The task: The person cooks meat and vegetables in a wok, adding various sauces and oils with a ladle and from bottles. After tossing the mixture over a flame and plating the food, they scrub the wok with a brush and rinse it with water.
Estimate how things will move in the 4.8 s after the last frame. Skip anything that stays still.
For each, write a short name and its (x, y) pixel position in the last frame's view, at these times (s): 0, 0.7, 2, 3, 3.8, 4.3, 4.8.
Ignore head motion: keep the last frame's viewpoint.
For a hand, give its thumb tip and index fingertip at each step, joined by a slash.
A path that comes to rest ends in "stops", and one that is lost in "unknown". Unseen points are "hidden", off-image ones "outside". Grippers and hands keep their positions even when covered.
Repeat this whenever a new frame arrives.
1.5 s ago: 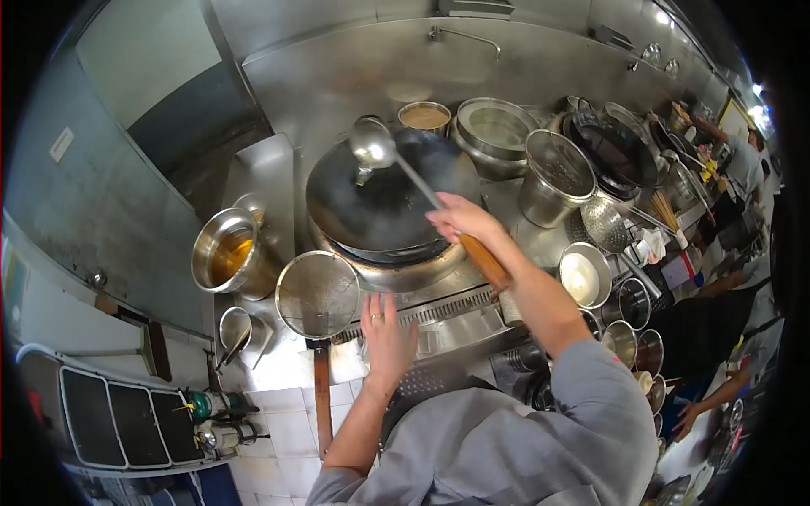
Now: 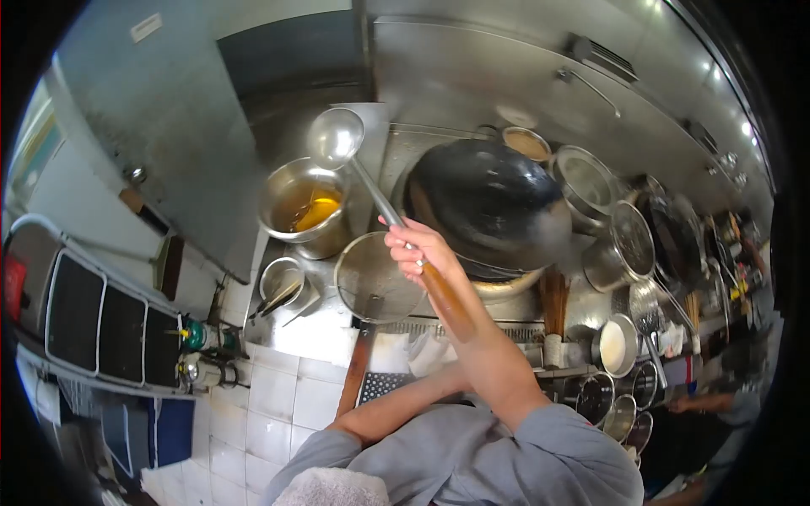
steel ladle with wooden handle: (385, 209) (538, 256) (539, 275) stops
handful of sliced red onion: hidden hidden hidden (607, 500) (682, 462) (535, 228) (494, 217)
left hand: (506, 376)/(511, 351) (510, 420)/(528, 407) (531, 480)/(538, 469) (530, 478)/(535, 466) (512, 459)/(521, 451) (489, 428)/(501, 415) (497, 435)/(509, 425)
right hand: (399, 227)/(386, 223) (530, 296)/(531, 293) (606, 491)/(605, 491) (614, 501)/(616, 499) (686, 460)/(685, 457) (549, 227)/(545, 217) (575, 224)/(575, 213)

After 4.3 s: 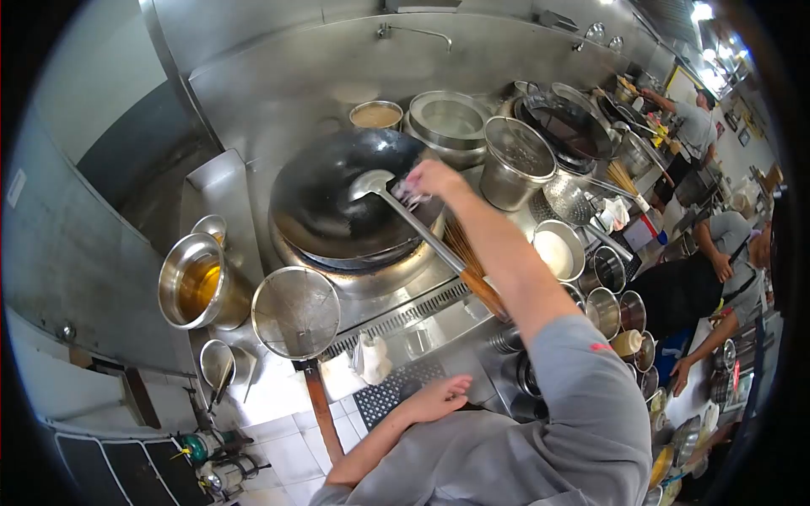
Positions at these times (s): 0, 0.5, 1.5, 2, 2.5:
handful of sliced red onion: (410, 191) (366, 202) stops
steel bowl of mixed food pieces: outside outside outside outside (620, 479)
left hand: (465, 400)/(471, 381) (477, 402)/(485, 385) outside outside outside/(559, 499)
right hand: (418, 184)/(411, 176) (428, 171)/(425, 160) unknown

